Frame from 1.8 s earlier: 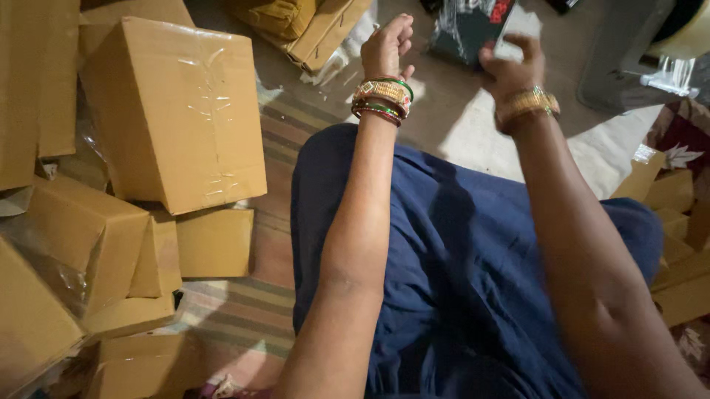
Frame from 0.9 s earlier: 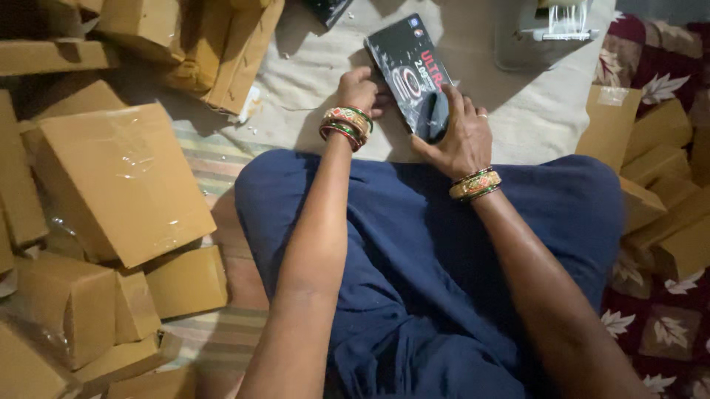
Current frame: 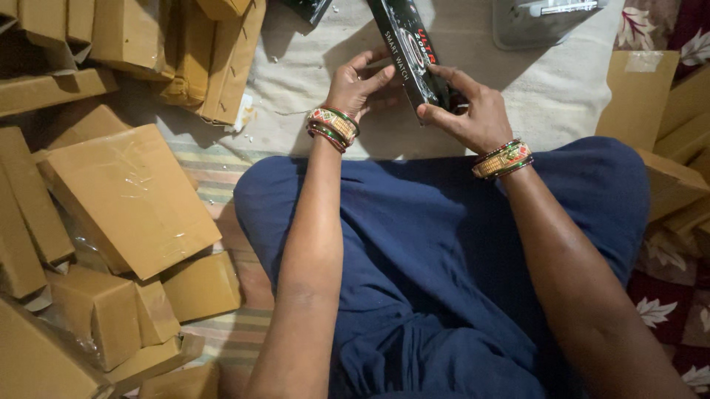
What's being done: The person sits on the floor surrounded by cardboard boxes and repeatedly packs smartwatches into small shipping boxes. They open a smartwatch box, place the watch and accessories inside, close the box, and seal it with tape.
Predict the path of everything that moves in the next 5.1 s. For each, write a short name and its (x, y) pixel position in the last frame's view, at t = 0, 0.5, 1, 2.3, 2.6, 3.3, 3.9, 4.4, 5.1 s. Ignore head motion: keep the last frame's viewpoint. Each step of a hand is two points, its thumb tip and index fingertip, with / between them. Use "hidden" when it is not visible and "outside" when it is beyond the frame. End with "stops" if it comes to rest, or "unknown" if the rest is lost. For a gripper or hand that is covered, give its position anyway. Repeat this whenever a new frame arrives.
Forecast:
black ULTRA smartwatch box (lid): (408, 50) (421, 54) (413, 58) (417, 66) (419, 71) (418, 62) (384, 32) (349, 37) (358, 45)
white smartwatch box tray: hidden hidden hidden hidden hidden (442, 114) (414, 83) (414, 88) (412, 114)
white paper leaflet: hidden hidden hidden hidden hidden hidden (410, 70) (401, 84) (451, 47)
left hand: (391, 68)/(391, 52) (383, 68)/(386, 53) (397, 66)/(397, 45) (403, 116)/(366, 28) (422, 144)/(427, 43) (427, 122)/(424, 36) (374, 50)/(362, 17) (349, 41)/(333, 23) (358, 49)/(345, 26)
right hand: (420, 112)/(431, 69) (435, 95)/(435, 60) (429, 105)/(432, 64) (437, 107)/(468, 44) (469, 80)/(494, 52) (525, 53)/(506, 59) (457, 99)/(467, 93) (452, 95)/(464, 74) (481, 62)/(486, 55)

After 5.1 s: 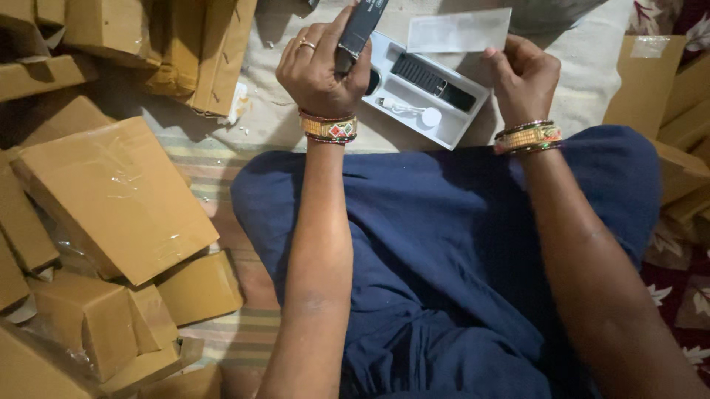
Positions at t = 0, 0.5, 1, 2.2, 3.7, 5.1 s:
black ULTRA smartwatch box (lid): (362, 27) (364, 29) (376, 34) stops
black ribbed watch strap: (433, 82) (433, 82) (392, 90) (382, 92) (398, 96) (405, 91)
left hand: (361, 32)/(347, 4) (366, 35)/(353, 4) (375, 42)/(358, 7) (384, 42)/(368, 10) stops
right hand: (487, 48)/(493, 41) (448, 80)/(436, 69) (412, 79)/(402, 59) (433, 83)/(427, 67) (455, 91)/(472, 80) (454, 103)/(463, 98)

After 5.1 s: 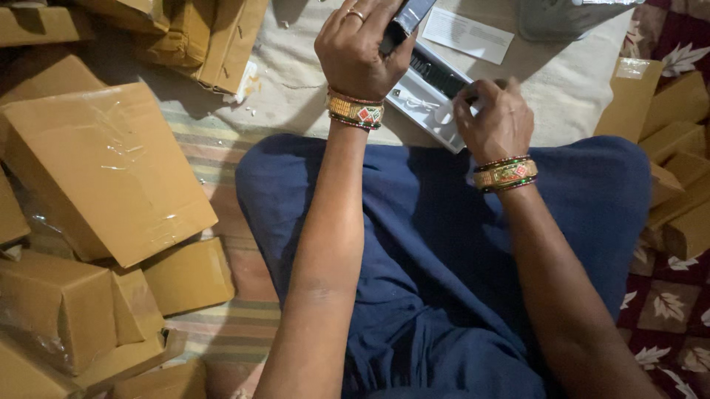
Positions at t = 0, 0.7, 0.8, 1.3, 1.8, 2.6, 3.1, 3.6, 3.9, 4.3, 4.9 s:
white watch charging cable: (428, 107) (416, 105) (425, 95) (519, 62) (427, 98) (444, 116) (442, 108) (440, 98) stops
smartwatch body: hidden hidden hidden hidden hidden hidden hidden hidden (414, 76) (495, 122) (502, 116)
right hand: (459, 101)/(467, 96) (427, 115)/(436, 111) (435, 108)/(439, 106) (526, 69)/(511, 76) (441, 104)/(448, 100) (396, 99)/(403, 79) (396, 89)/(405, 71) (388, 58)/(400, 63) (426, 76)/(421, 80) (574, 79)/(487, 70) (595, 72)/(476, 50)

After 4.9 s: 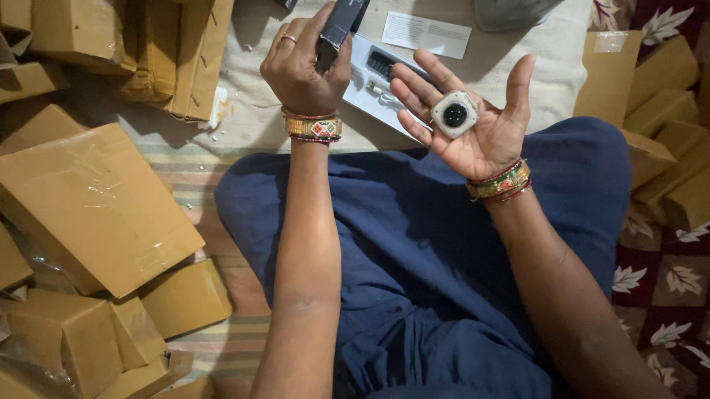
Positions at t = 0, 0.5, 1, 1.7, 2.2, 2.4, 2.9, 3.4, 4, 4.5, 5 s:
black ULTRA smartwatch box (lid): (342, 27) (339, 31) (341, 38) (341, 37) (342, 39) (341, 40) (340, 38) (343, 34) (362, 26) (394, 79) (389, 74)
white smartwatch box tray: (386, 89) (386, 89) (386, 89) (386, 89) (386, 89) (386, 89) (386, 89) (386, 89) (386, 89) (450, 132) (460, 137)
white paper leaflet: (426, 35) (426, 35) (426, 35) (426, 35) (426, 35) (426, 35) (426, 35) (423, 34) (376, 99) hidden hidden
smartwatch body: (455, 114) (445, 112) (369, 88) (369, 88) (369, 85) (372, 85) hidden hidden hidden hidden hidden
left hand: (345, 30)/outside (345, 32)/(327, 3) (347, 39)/(328, 11) (347, 37)/(328, 9) (349, 39)/(329, 12) (350, 39)/(328, 12) (347, 36)/(327, 11) (347, 34)/(330, 6) (358, 42)/(348, 4) (421, 134)/(427, 90) (348, 65)/(309, 56)
right hand: (537, 60)/(417, 56) (429, 110)/(430, 110) (376, 80)/(385, 75) (366, 102)/(365, 79) (357, 83)/(362, 75) (352, 85)/(362, 82) (408, 66)/(405, 53) (453, 45)/(464, 33) (454, 96)/(459, 80) (476, 73)/(462, 80) (473, 80)/(461, 77)

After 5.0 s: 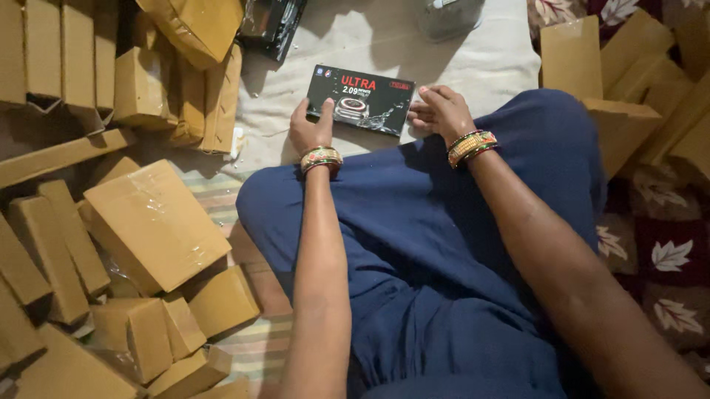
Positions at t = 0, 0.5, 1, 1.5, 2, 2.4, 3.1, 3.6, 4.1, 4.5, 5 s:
black ULTRA smartwatch box (lid): (361, 101) (367, 94) (367, 97) (372, 90) (383, 95) (386, 92) (379, 91) (370, 92) (385, 81) (382, 71) (382, 85)
brown cardboard shipping box: (152, 227) (152, 227) (152, 227) (152, 227) (152, 227) (152, 227) (152, 227) (152, 227) (152, 227) (141, 189) (182, 215)
left hand: (329, 101)/(302, 101) (350, 116)/(311, 99) (341, 109)/(314, 110) (336, 96)/(319, 87) (350, 98)/(339, 94) (349, 94)/(335, 90) (331, 101)/(322, 98) (326, 104)/(315, 100) (345, 109)/(340, 106) (341, 117)/(337, 116) (345, 111)/(343, 112)
right hand: (423, 90)/(419, 91) (411, 110)/(421, 78) (413, 103)/(422, 78) (407, 85)/(414, 81) (411, 82)/(411, 77) (422, 77)/(414, 78) (410, 95)/(413, 92) (403, 99)/(409, 95) (281, 163)/(273, 126) (118, 205)/(86, 141) (152, 198)/(159, 170)

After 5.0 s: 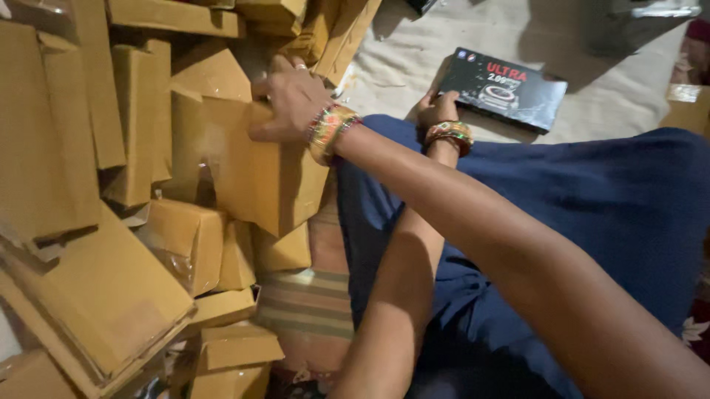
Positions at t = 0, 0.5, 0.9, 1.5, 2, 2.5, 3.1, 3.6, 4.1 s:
black ULTRA smartwatch box (lid): (501, 90) (472, 88) (373, 32) (622, 95) (664, 82) (648, 87) (572, 87) (561, 83) (544, 90)
brown cardboard shipping box: (266, 161) (478, 20) (529, 85) (542, 97) (519, 102) (525, 96) (547, 104) (545, 106) (539, 118)
left hand: (450, 103)/(443, 103) (426, 81)/(427, 99) (334, 85)/(338, 81) (508, 56)/(516, 57) (497, 96)/(499, 84) (473, 78)/(505, 26) (492, 101)/(525, 40) (491, 100)/(520, 49) (487, 102)/(521, 50)
right hand: (253, 133)/(266, 104) (570, 24)/(582, 10) (572, 135)/(572, 111) (695, 97)/(709, 79) outside (708, 88)/outside (617, 80)/(652, 52) (645, 68)/(608, 71) (561, 121)/(576, 100)

